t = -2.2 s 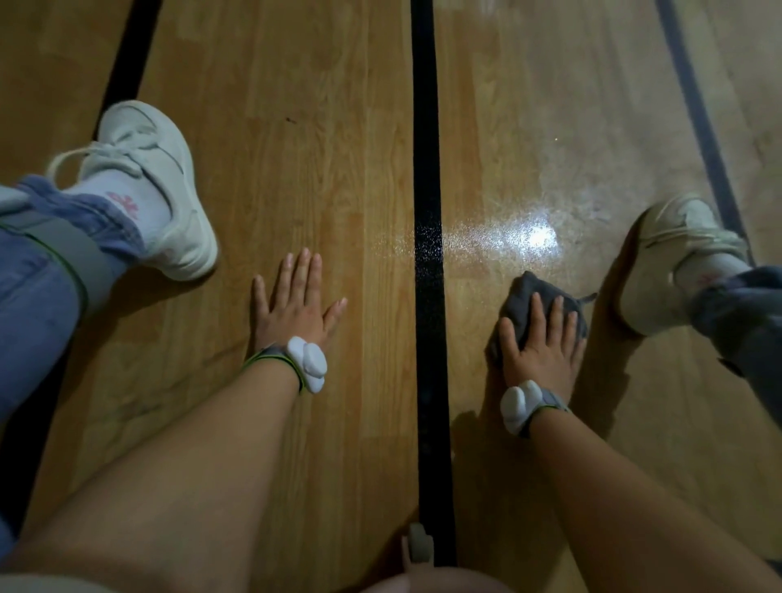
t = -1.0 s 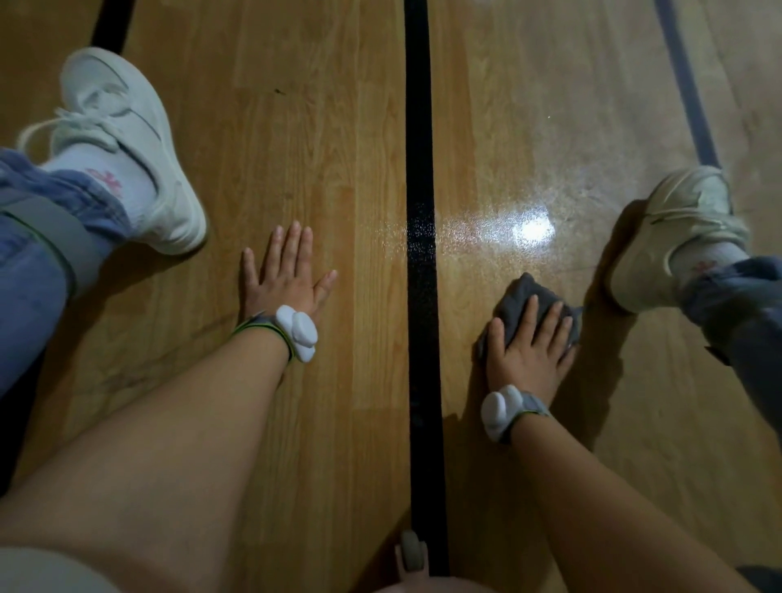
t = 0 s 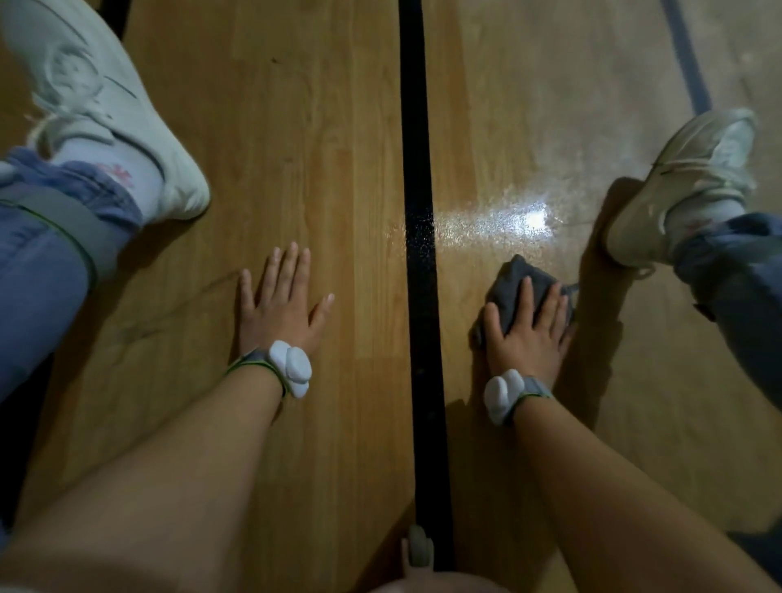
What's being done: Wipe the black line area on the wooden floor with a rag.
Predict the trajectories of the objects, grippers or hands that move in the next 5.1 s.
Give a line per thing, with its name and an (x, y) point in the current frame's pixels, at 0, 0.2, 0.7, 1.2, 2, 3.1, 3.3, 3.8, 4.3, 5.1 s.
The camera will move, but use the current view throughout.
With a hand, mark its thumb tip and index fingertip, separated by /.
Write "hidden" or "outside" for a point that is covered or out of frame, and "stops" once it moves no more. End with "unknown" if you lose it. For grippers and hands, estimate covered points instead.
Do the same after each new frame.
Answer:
grey rag: (524, 304) (523, 305) (385, 338) (494, 325) (528, 343) (522, 376) (515, 375) (399, 400) (530, 399) (463, 438)
left hand: (327, 291)/(299, 245) (328, 293)/(301, 248) (325, 292)/(300, 248) (328, 289)/(300, 246) (331, 291)/(303, 248) (332, 356)/(305, 307) (332, 355)/(306, 307) (332, 352)/(306, 305) (328, 364)/(301, 318) (323, 431)/(293, 379)
right hand: (493, 306)/(528, 277) (490, 306)/(528, 278) (343, 360)/(372, 314) (458, 337)/(492, 296) (496, 349)/(531, 314) (491, 384)/(519, 343) (480, 378)/(515, 344) (361, 425)/(385, 372) (493, 404)/(530, 369) (420, 459)/(451, 403)

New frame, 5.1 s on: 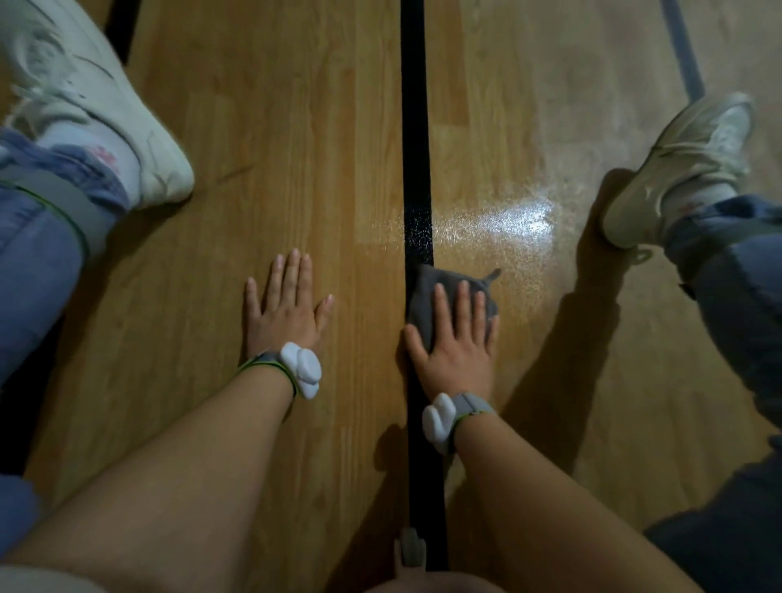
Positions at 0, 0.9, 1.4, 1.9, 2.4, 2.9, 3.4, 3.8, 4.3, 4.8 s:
grey rag: (452, 313) (465, 320) (412, 352) (520, 355) (403, 378) (520, 379) (376, 425) (496, 415) (495, 413) (537, 436)
left hand: (326, 295)/(299, 253) (331, 293)/(303, 252) (319, 302)/(301, 259) (319, 344)/(292, 297) (315, 343)/(290, 298) (316, 344)/(290, 299) (306, 373)/(281, 330) (325, 404)/(294, 359) stops
right hand: (412, 328)/(442, 287) (427, 327)/(464, 291) (374, 371)/(398, 323) (483, 358)/(524, 330) (359, 400)/(391, 351) (483, 383)/(521, 353) (331, 455)/(359, 397) (457, 428)/(497, 383) (453, 419)/(496, 381) (499, 439)/(541, 406)

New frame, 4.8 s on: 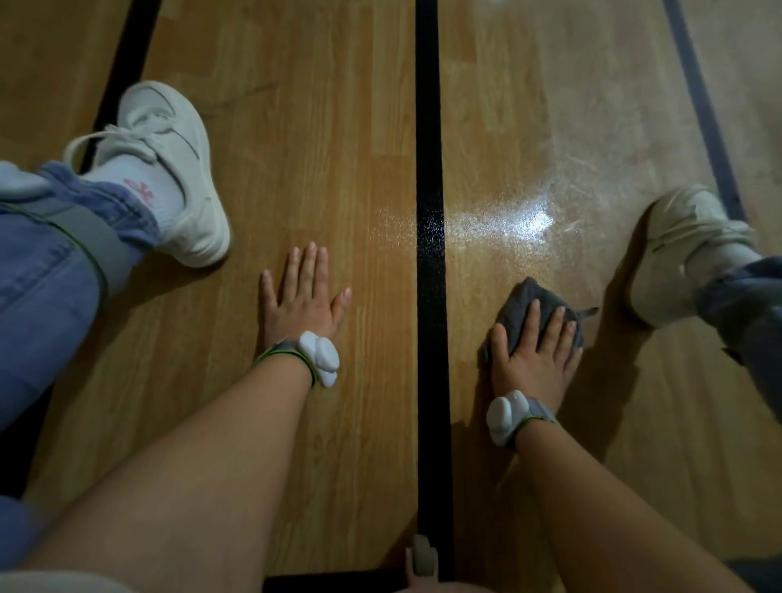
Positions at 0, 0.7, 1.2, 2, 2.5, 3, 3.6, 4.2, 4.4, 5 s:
grey rag: (534, 325) (424, 341) (534, 360) (456, 385) (525, 392) (527, 392) (402, 439) (427, 428) (433, 430) (533, 458)
left hand: (343, 286)/(316, 245) (340, 297)/(319, 255) (322, 339)/(298, 293) (325, 345)/(301, 300) (337, 377)/(305, 326) (338, 376)/(307, 326) (315, 361)/(296, 320) (324, 394)/(300, 348) (331, 421)/(311, 372) (328, 429)/(309, 378)
right hand: (500, 328)/(538, 302) (388, 360)/(416, 314) (496, 358)/(537, 334) (417, 402)/(447, 355) (487, 394)/(529, 362) (489, 393)/(530, 362) (381, 447)/(385, 415) (435, 415)/(438, 373) (394, 436)/(399, 390) (502, 448)/(524, 411)

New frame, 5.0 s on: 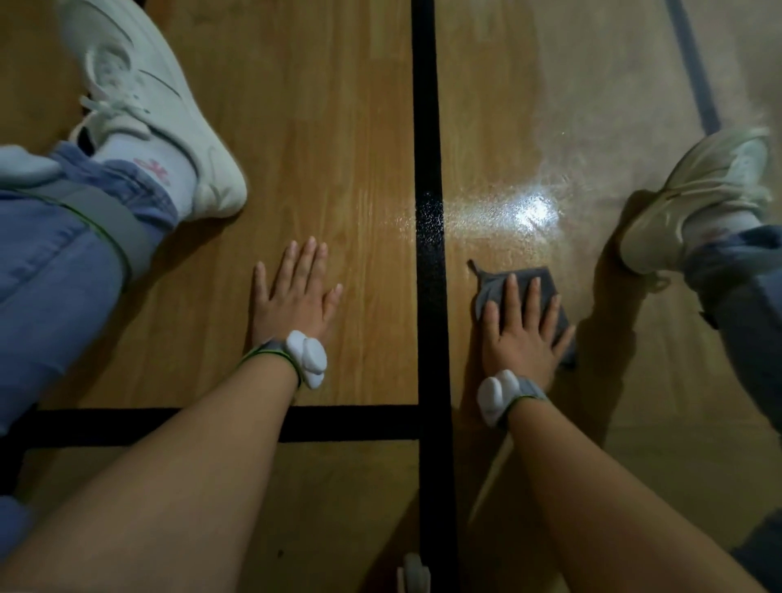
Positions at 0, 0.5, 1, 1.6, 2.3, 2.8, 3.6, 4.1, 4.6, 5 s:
grey rag: (522, 314) (392, 347) (502, 344) (522, 356) (392, 399) (516, 412) (489, 454) (431, 493) (418, 501) (445, 502)
left hand: (335, 283)/(316, 240) (322, 286)/(305, 245) (335, 315)/(301, 270) (333, 314)/(299, 269) (316, 345)/(295, 299) (330, 381)/(300, 328) (325, 417)/(306, 363) (328, 456)/(311, 401) (332, 453)/(314, 397) (334, 451)/(317, 395)
right hand: (494, 307)/(514, 275) (350, 361)/(360, 315) (464, 341)/(484, 303) (488, 348)/(513, 313) (350, 418)/(363, 367) (480, 403)/(508, 365) (448, 456)/(471, 409) (385, 498)/(412, 446) (367, 512)/(391, 456) (398, 511)/(417, 458)

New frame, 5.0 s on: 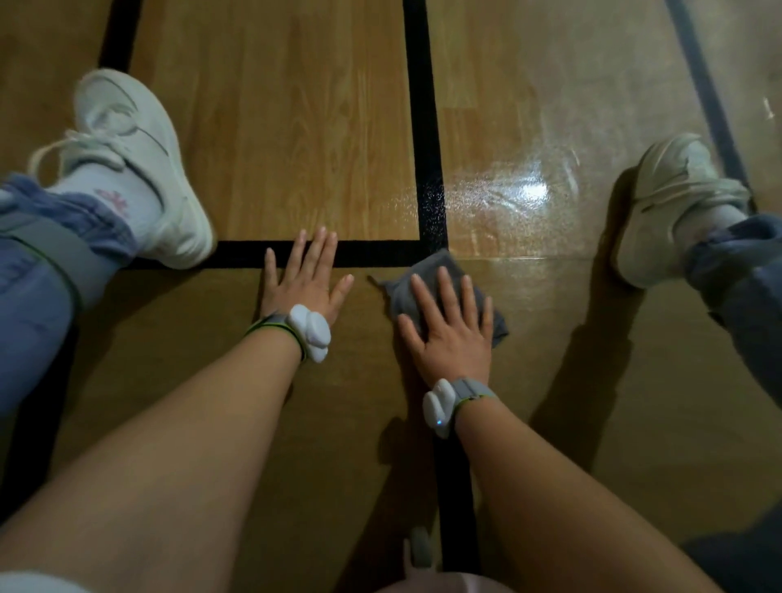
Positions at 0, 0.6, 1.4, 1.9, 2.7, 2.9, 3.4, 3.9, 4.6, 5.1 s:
grey rag: (445, 307) (452, 339) (524, 356) (419, 380) (518, 386) (520, 385) (502, 400) (440, 446) (425, 492) (512, 507)
left hand: (347, 272)/(330, 230) (337, 305)/(319, 260) (357, 365)/(335, 312) (351, 361)/(334, 311) (353, 359)/(334, 311) (354, 358)/(335, 311) (350, 399)/(330, 349) (343, 405)/(328, 356) (346, 434)/(332, 382) (359, 492)/(337, 434)
right hand: (405, 317)/(419, 275) (410, 337)/(435, 296) (487, 347)/(516, 313) (375, 397)/(395, 347) (479, 382)/(505, 342) (480, 381)/(506, 341) (462, 395)/(490, 355) (400, 464)/(413, 408) (377, 507)/(407, 453) (470, 504)/(497, 458)

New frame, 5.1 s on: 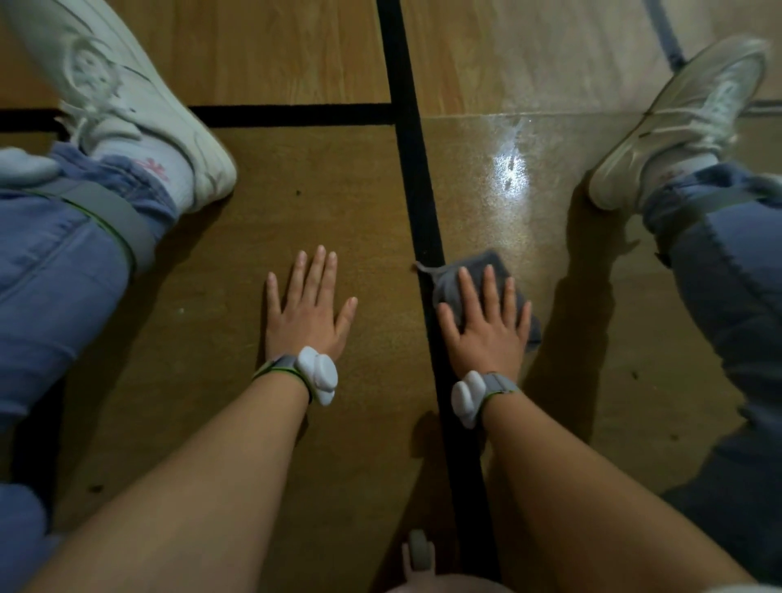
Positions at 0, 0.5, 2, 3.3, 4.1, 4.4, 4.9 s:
grey rag: (483, 303) (506, 306) (524, 351) (525, 397) (518, 442) (535, 463) (463, 489)
left hand: (350, 294)/(328, 250) (351, 303)/(328, 258) (343, 369)/(319, 319) (342, 365)/(319, 319) (357, 450)/(332, 394) (356, 453)/(332, 396) (361, 438)/(339, 387)
right hand: (447, 306)/(467, 267) (471, 299)/(497, 265) (489, 344)/(516, 309) (487, 387)/(516, 351) (477, 443)/(501, 399) (496, 448)/(529, 412) (420, 503)/(444, 443)

